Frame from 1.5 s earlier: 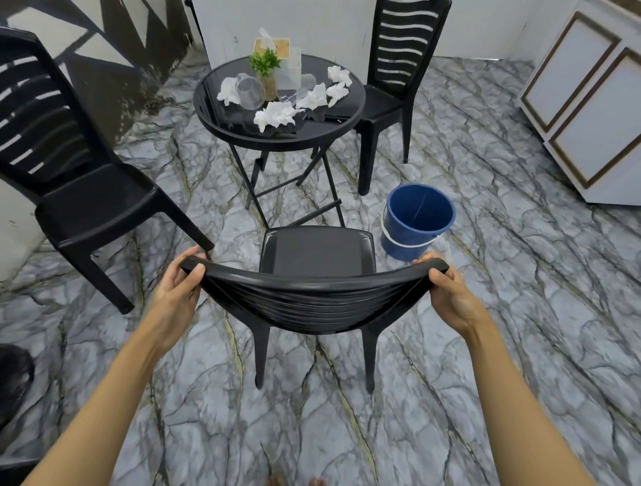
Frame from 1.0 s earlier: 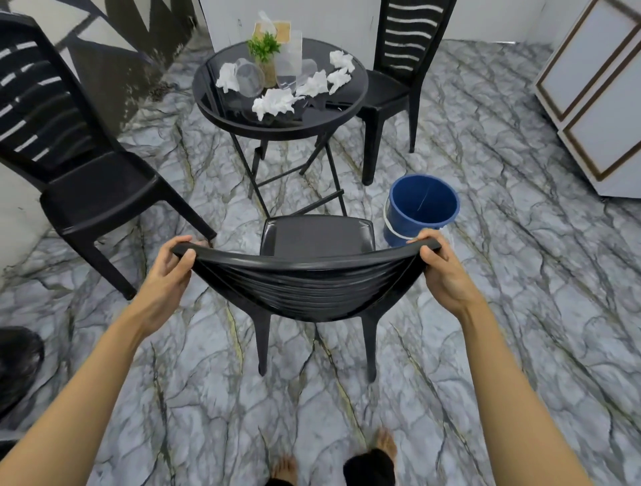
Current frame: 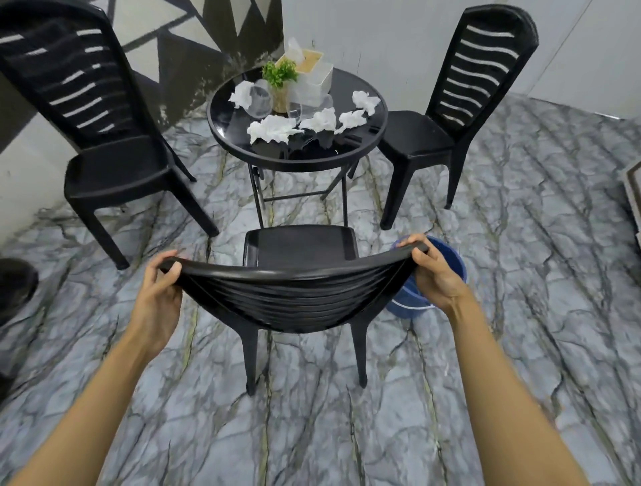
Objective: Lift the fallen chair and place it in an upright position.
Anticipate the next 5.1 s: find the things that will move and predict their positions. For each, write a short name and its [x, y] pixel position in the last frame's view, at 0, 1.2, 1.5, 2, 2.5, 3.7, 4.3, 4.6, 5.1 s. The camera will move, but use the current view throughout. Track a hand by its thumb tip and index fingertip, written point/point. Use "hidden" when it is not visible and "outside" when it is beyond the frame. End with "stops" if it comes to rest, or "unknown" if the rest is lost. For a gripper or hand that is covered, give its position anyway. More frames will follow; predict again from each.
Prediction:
black plastic chair: [301, 284] [388, 212] stops
black plastic chair: [441, 125] [441, 125] [441, 125] [441, 125] [441, 125] [441, 125] [441, 125] [436, 112] [440, 113]
left hand: [177, 265]/[177, 253] [485, 310]/[476, 280] [575, 323]/[558, 298] outside/[617, 245] outside/[634, 154] [579, 2]/[551, 18] [533, 22]/[524, 34] [530, 31]/[521, 42] [526, 44]/[521, 48]
right hand: [409, 251]/[407, 244] [529, 339]/[548, 319] [614, 356]/[629, 339] outside outside [582, 13]/[566, 20] outside [499, 1]/[482, 7] [484, 5]/[464, 11]

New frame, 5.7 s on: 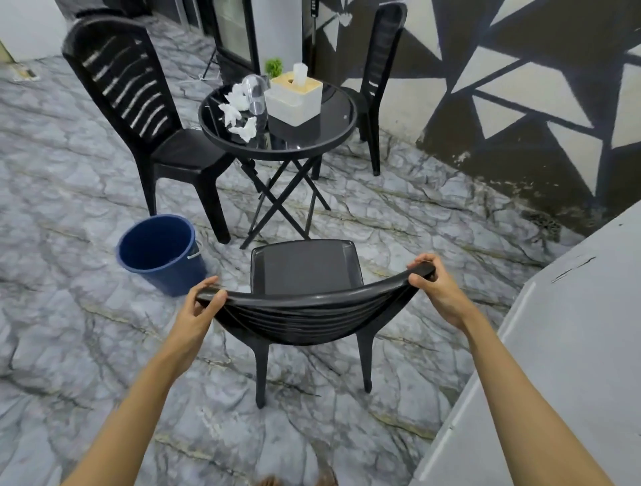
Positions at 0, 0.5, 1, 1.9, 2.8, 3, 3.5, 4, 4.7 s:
black plastic chair: [311, 301] [311, 285] [309, 266] [315, 263] [422, 31] stops
left hand: [223, 291]/[223, 275] [239, 248]/[236, 240] [224, 211]/[223, 203] [248, 223]/[249, 214] [478, 195]/[462, 191] [494, 185]/[475, 182] [488, 151]/[471, 153] [477, 106]/[462, 112] [454, 58]/[443, 68]
right hand: [405, 276]/[411, 262] [411, 243]/[416, 235] [383, 213]/[396, 207] [403, 213]/[407, 206] [494, 207]/[506, 209] [507, 195]/[517, 196] [504, 153]/[507, 159] [487, 108]/[490, 116] [460, 61]/[455, 71]

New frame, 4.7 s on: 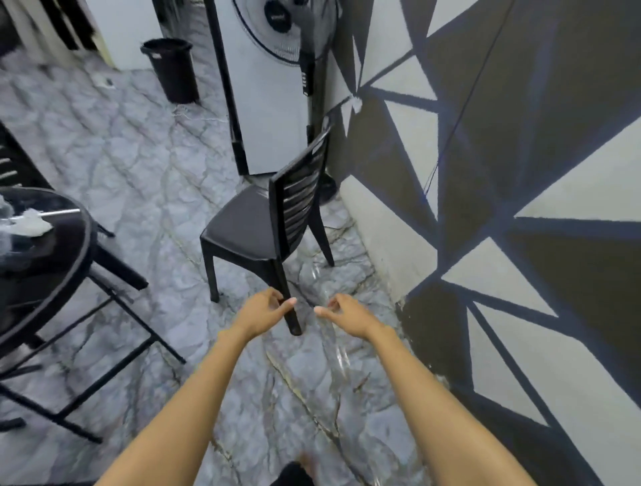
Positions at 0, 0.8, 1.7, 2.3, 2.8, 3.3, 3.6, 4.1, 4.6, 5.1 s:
black plastic chair: [275, 220] [275, 220] [277, 215] [264, 233] [232, 272] [222, 269] [224, 270] [207, 279] [198, 273] [198, 272]
left hand: [295, 300]/[280, 302] [283, 162]/[275, 171] [286, 167]/[278, 185] [272, 210]/[272, 206] [257, 263]/[251, 255] [245, 231]/[232, 234] [227, 240]/[217, 236] [187, 271]/[187, 263] [189, 246]/[194, 242] [196, 238]/[195, 238]
right hand: [313, 308]/[328, 308] [325, 132]/[330, 130] [325, 116]/[321, 120] [313, 131]/[305, 124] [260, 148]/[249, 146] [236, 146]/[230, 139] [242, 147]/[236, 142] [234, 157]/[225, 154] [215, 146]/[207, 143] [218, 148]/[202, 142]

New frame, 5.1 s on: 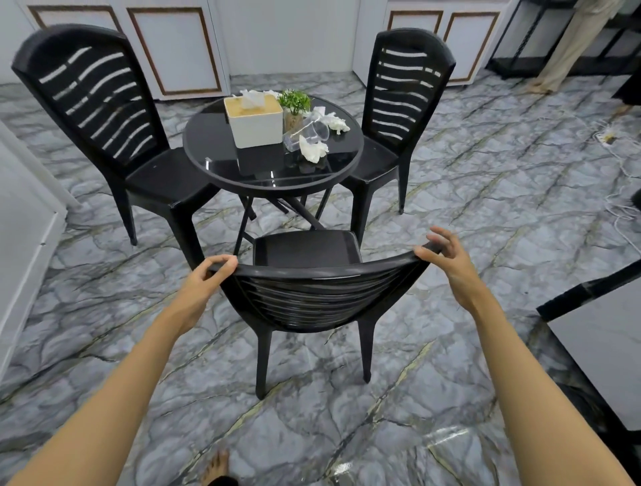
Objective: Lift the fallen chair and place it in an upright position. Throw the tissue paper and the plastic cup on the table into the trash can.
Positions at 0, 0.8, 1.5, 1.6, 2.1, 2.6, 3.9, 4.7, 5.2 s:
black plastic chair: [311, 286] [310, 238] stops
left hand: [234, 259]/[239, 259] [35, 267]/[26, 265] outside outside outside outside [192, 19]/[203, 25] [252, 57]/[261, 63] [268, 94]/[280, 96]
right hand: [415, 250]/[424, 229] [67, 262]/[94, 240] [9, 177]/[34, 170] outside/[21, 155] outside outside/[17, 40] [191, 30]/[203, 38] [236, 65]/[232, 78] [255, 98]/[254, 100]

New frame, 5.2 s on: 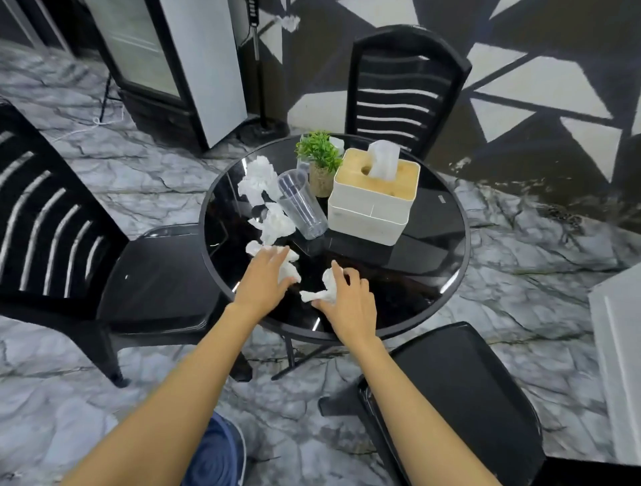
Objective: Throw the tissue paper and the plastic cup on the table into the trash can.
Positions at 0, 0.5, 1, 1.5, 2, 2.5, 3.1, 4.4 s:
crumpled white tissue: [322, 289] [307, 300] [166, 462] [170, 482] outside stops
crumpled white tissue: [280, 261] [242, 299] [121, 446] [138, 471] outside stops
crumpled white tissue: [273, 222] [273, 222] [273, 222] [273, 222] [273, 222] [273, 222] [275, 220] [116, 464]
clear plastic cup: [301, 203] [301, 203] [301, 203] [301, 203] [301, 203] [301, 203] [294, 195] [178, 466]
left hand: [293, 274]/[285, 244] [235, 294]/[245, 290] [136, 436]/[140, 428] [153, 475]/[152, 458] [131, 360]/[135, 344] [236, 235]/[231, 215] [272, 234]/[275, 223] [119, 466]/[117, 462]
right hand: [315, 296]/[337, 257] [309, 302]/[315, 287] [171, 451]/[187, 436] [172, 480]/[198, 454] [148, 379]/[176, 361] [272, 220]/[301, 209] [287, 208]/[314, 184] [155, 478]/[201, 443]

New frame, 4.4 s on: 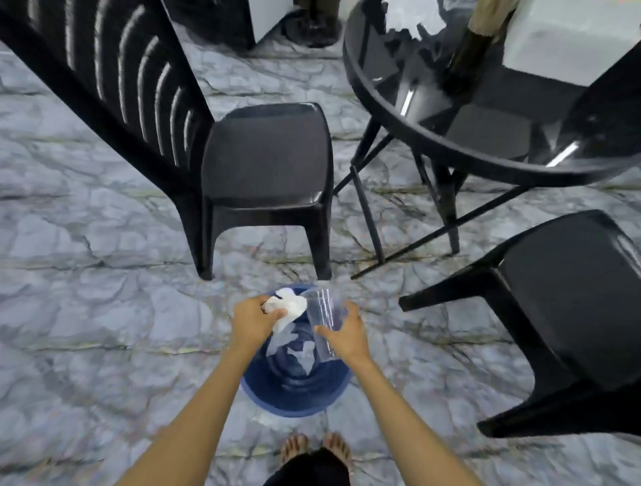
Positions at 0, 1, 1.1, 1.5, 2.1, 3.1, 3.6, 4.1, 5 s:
crumpled white tissue: [286, 305] [287, 330] stops
large crumpled white tissue: [414, 15] [414, 15] [414, 15] [414, 15] [419, 3] outside outside [271, 219] [300, 372]
clear plastic cup: [324, 321] hidden hidden hidden hidden hidden hidden hidden [317, 348]
clear plastic cup: outside outside outside outside outside outside outside [333, 190] hidden
left hand: [283, 310]/[276, 309] [364, 109]/[342, 99] [385, 52]/[361, 45] outside outside outside outside [256, 197]/[257, 190] [296, 312]/[284, 295]
right hand: [315, 324]/[345, 302] [376, 129]/[400, 129] [417, 66]/[438, 70] outside outside outside outside [326, 165]/[342, 155] [312, 305]/[325, 289]

